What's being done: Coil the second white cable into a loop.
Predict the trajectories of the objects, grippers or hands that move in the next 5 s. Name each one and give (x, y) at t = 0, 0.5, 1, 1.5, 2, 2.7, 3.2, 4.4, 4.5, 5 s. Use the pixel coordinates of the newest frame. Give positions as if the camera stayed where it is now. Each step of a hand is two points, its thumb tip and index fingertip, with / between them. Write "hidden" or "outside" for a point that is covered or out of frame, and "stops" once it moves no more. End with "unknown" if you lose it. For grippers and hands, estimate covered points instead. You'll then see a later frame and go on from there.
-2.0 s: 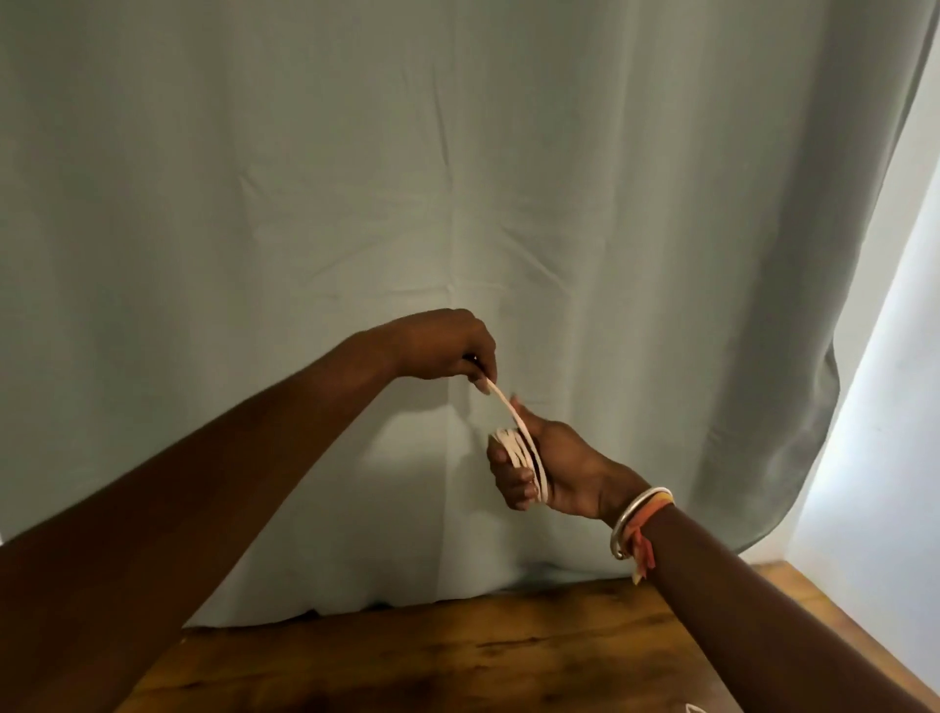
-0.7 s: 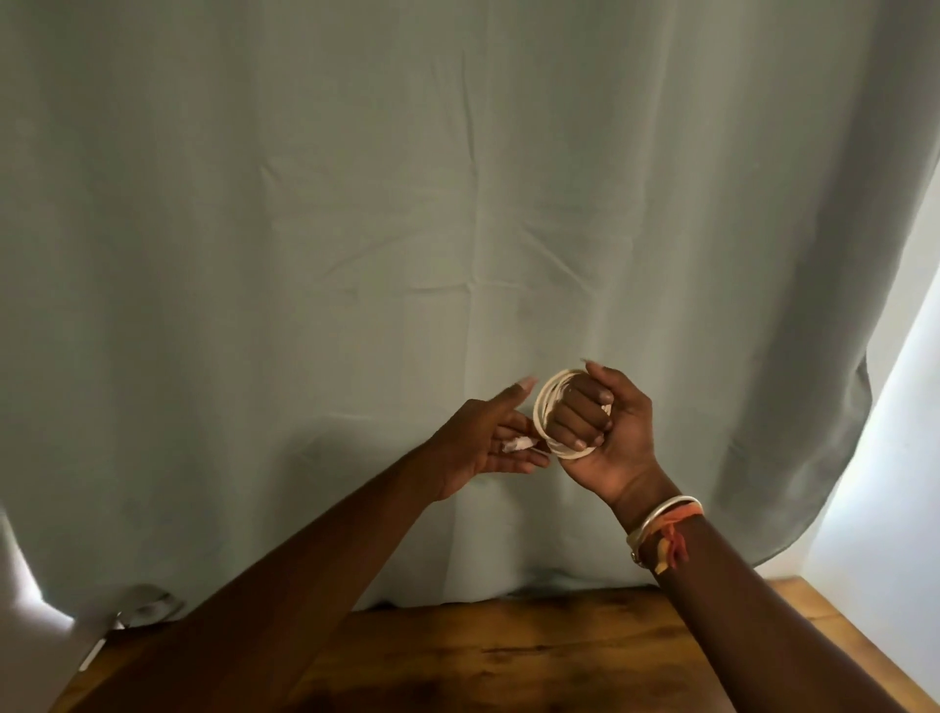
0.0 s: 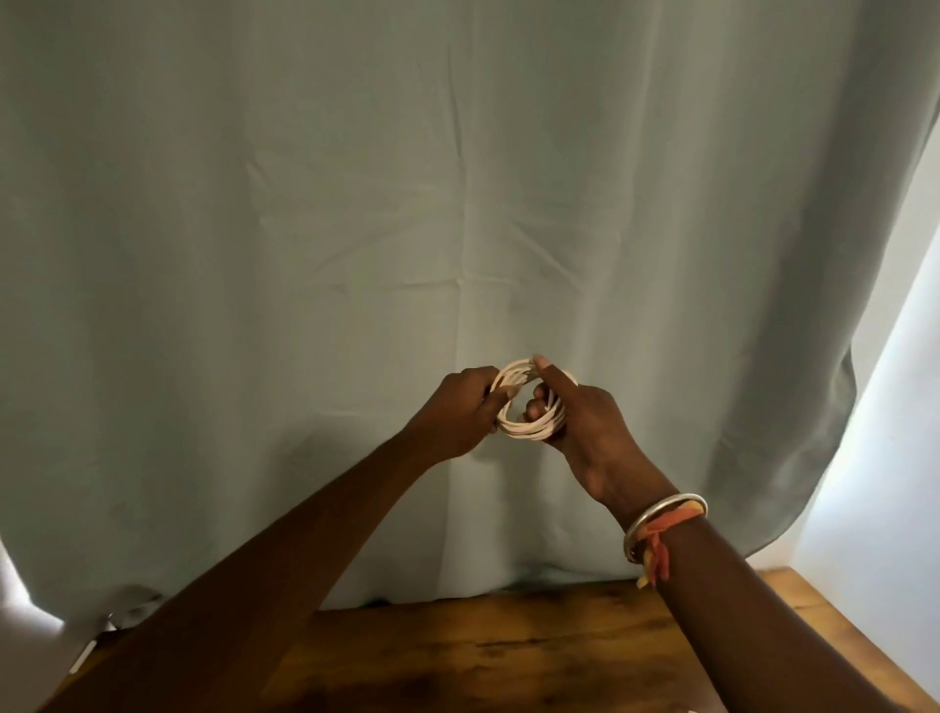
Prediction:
white cable: (529, 400) (542, 384) (543, 397) (530, 407) (527, 427) (516, 436) (521, 433) (501, 412) stops
left hand: (511, 382)/(506, 394) (507, 418)/(515, 424) (511, 447)/(522, 425) (481, 411)/(487, 394) (486, 421)/(494, 407) (509, 444)/(507, 442) (505, 432)/(508, 425) (506, 413)/(494, 389) (506, 408)/(494, 385) (496, 396)/(483, 372)
right hand: (538, 365)/(527, 396) (570, 356)/(556, 376) (570, 363)/(553, 387) (548, 365)/(528, 394) (540, 387)/(522, 414) (526, 390)/(508, 413) (533, 388)/(516, 414) (512, 373)/(493, 378) (510, 374)/(493, 377) (503, 395)/(498, 398)

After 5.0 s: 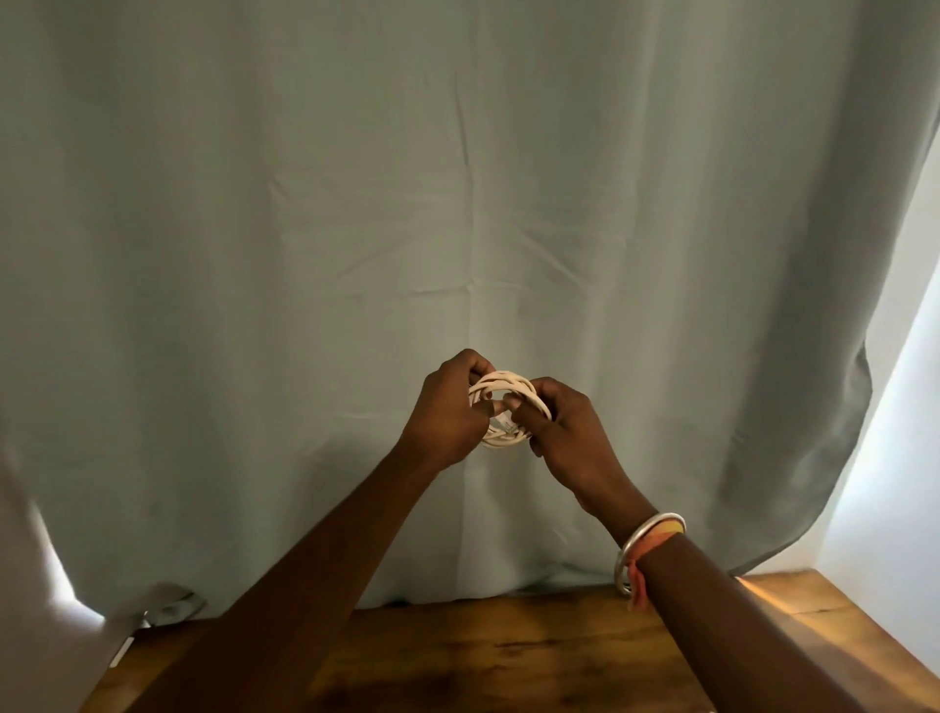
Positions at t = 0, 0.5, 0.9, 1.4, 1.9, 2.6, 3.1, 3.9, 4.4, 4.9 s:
white cable: (507, 407) (506, 418) (491, 420) (510, 412) (540, 409) (546, 410) (527, 434) (540, 423) (540, 418) (519, 422)
left hand: (506, 396)/(493, 373) (506, 409)/(497, 410) (488, 397)/(476, 391) (501, 416)/(505, 425) (487, 411)/(491, 428) (469, 442)/(475, 439) (426, 428)/(428, 430) (523, 417)/(519, 411) (542, 427)/(540, 423) (529, 428)/(529, 416)
right hand: (514, 395)/(509, 398) (505, 407)/(506, 408) (482, 435)/(493, 426) (522, 395)/(509, 406) (556, 393)/(541, 402) (560, 411)/(540, 401) (516, 423)/(502, 402) (551, 401)/(534, 396) (555, 397)/(536, 390) (540, 395)/(515, 385)

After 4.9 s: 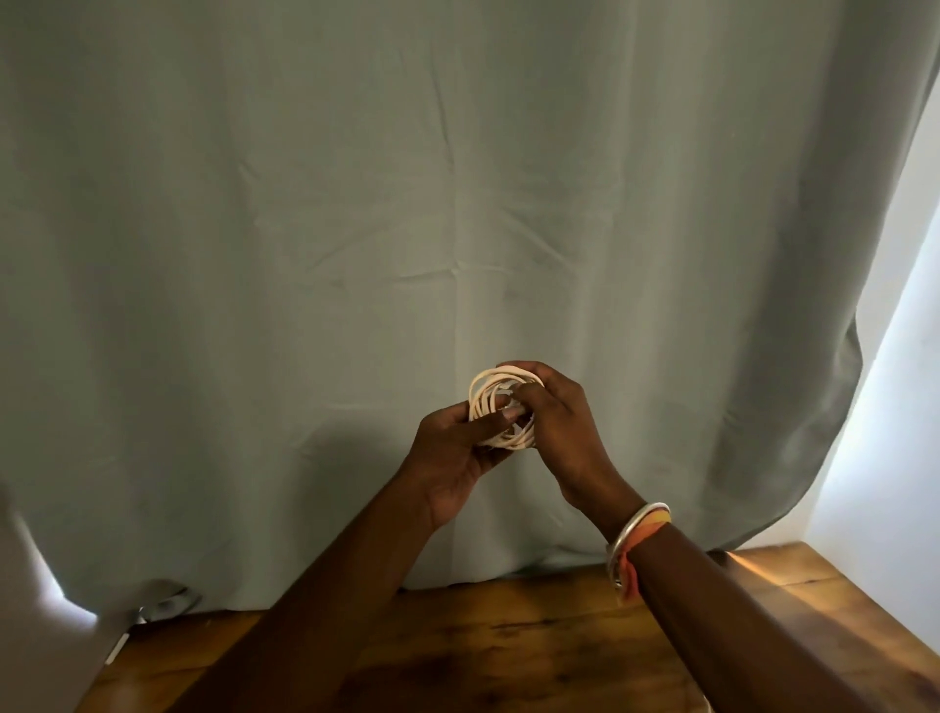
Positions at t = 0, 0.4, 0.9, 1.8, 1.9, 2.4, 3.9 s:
left hand: (515, 412)/(516, 400) (495, 411)/(505, 405) (501, 403)/(513, 403) (506, 406)/(504, 389) (510, 407)/(510, 394) (505, 398)/(499, 384) (433, 424)/(443, 415)
right hand: (526, 378)/(501, 369) (503, 390)/(492, 375) (526, 374)/(518, 359) (517, 369)/(505, 360) (520, 369)/(512, 360) (512, 375)/(508, 362) (519, 369)/(515, 354)

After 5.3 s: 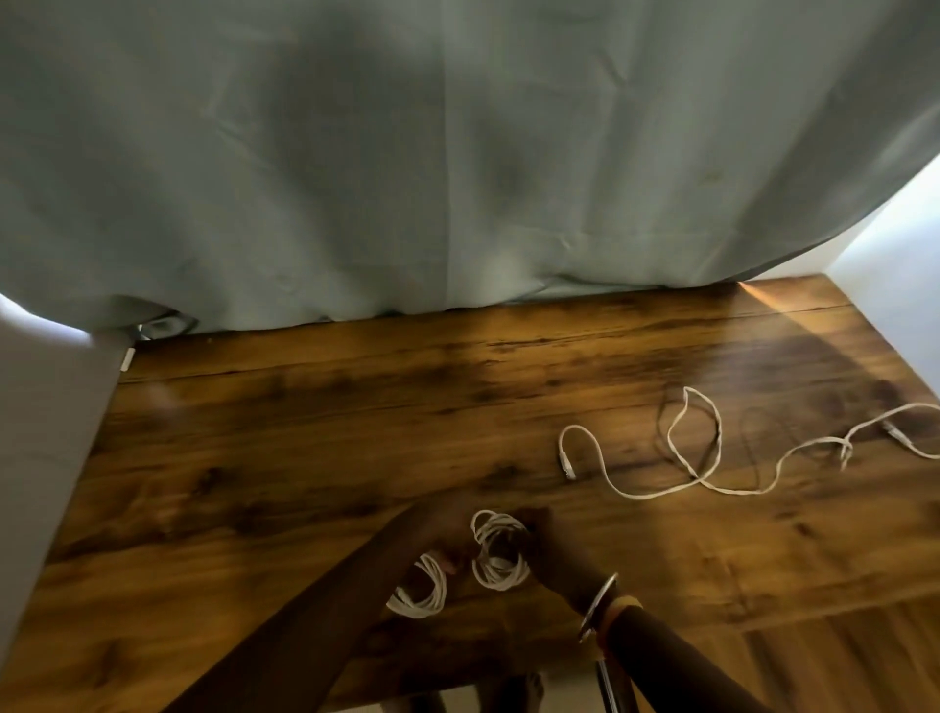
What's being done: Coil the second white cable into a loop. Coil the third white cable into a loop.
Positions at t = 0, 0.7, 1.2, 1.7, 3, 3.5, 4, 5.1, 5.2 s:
white cable: (717, 463) (717, 463) (717, 463) (717, 463) (766, 453) (747, 383) (792, 237) (693, 41) (675, 71)
left hand: (482, 557)/(485, 541) (482, 544)/(471, 543) (478, 548)/(477, 533) (481, 547)/(468, 557) (627, 404)/(627, 406) (791, 214)/(778, 270) (918, 93)/outside outside outside/(811, 32)
right hand: (512, 535)/(498, 539) (518, 533)/(511, 505) (507, 517)/(505, 488) (505, 513)/(501, 495) (633, 396)/(612, 425) (794, 189)/(784, 227) outside outside outside

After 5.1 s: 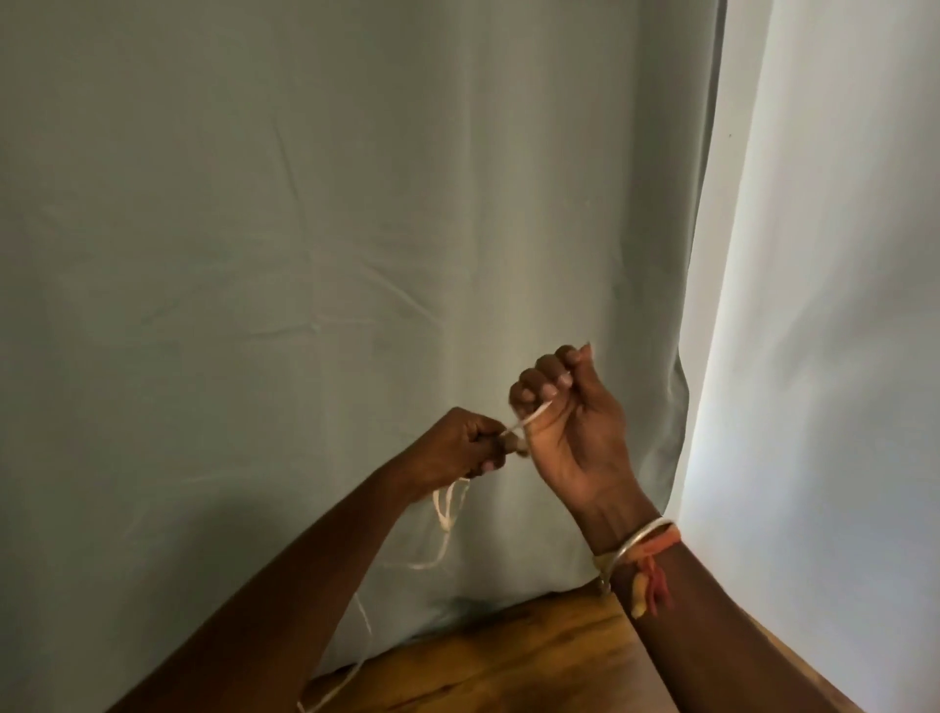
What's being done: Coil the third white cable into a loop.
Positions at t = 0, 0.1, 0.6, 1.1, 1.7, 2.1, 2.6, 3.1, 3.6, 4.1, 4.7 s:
white cable: (448, 512) (447, 520) (490, 474) (465, 426) (539, 364) (547, 363) (478, 487) (457, 467) (528, 368) (448, 487) (437, 443)
left hand: (517, 442)/(521, 461) (528, 450)/(526, 472) (472, 481)/(468, 487) (449, 419)/(464, 400) (494, 436)/(504, 427) (498, 460)/(495, 464) (442, 444)/(454, 444) (437, 447)/(444, 463) (494, 458)/(486, 483) (435, 468)/(442, 471) (436, 434)/(432, 456)
right hand: (578, 346)/(565, 361) (601, 327)/(581, 342) (490, 428)/(509, 475) (483, 425)/(503, 474) (594, 286)/(589, 301) (526, 344)/(515, 397) (462, 449)/(467, 500) (479, 374)/(465, 392) (510, 345)/(485, 389) (439, 437)/(438, 497) (464, 368)/(450, 385)

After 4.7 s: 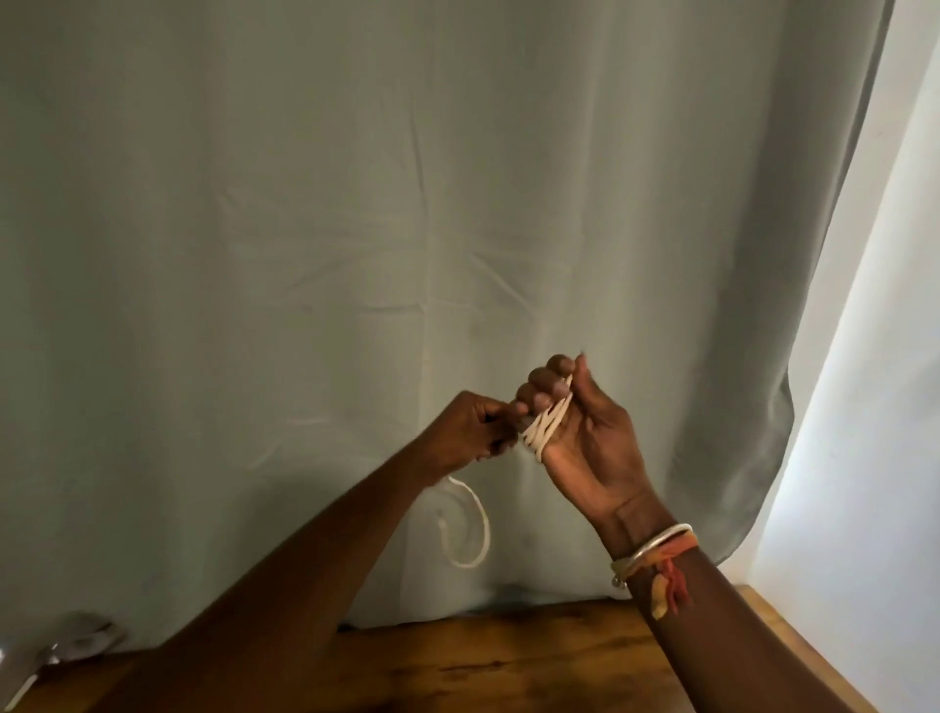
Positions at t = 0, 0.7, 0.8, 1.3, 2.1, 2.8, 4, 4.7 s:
white cable: (545, 423) (534, 484) (533, 501) (548, 450) (566, 445) (516, 462) (520, 451) (522, 456)
left hand: (529, 418)/(524, 439) (515, 474)/(516, 470) (508, 459)/(512, 456) (516, 437)/(514, 458) (537, 472)/(535, 488) (510, 407)/(503, 435) (524, 438)/(501, 415) (514, 434)/(519, 433)
right hand: (570, 359)/(559, 372) (529, 435)/(521, 490) (521, 443)/(509, 502) (559, 373)/(546, 394) (579, 402)/(566, 418) (511, 420)/(508, 470) (529, 385)/(527, 430) (527, 387)/(521, 423)

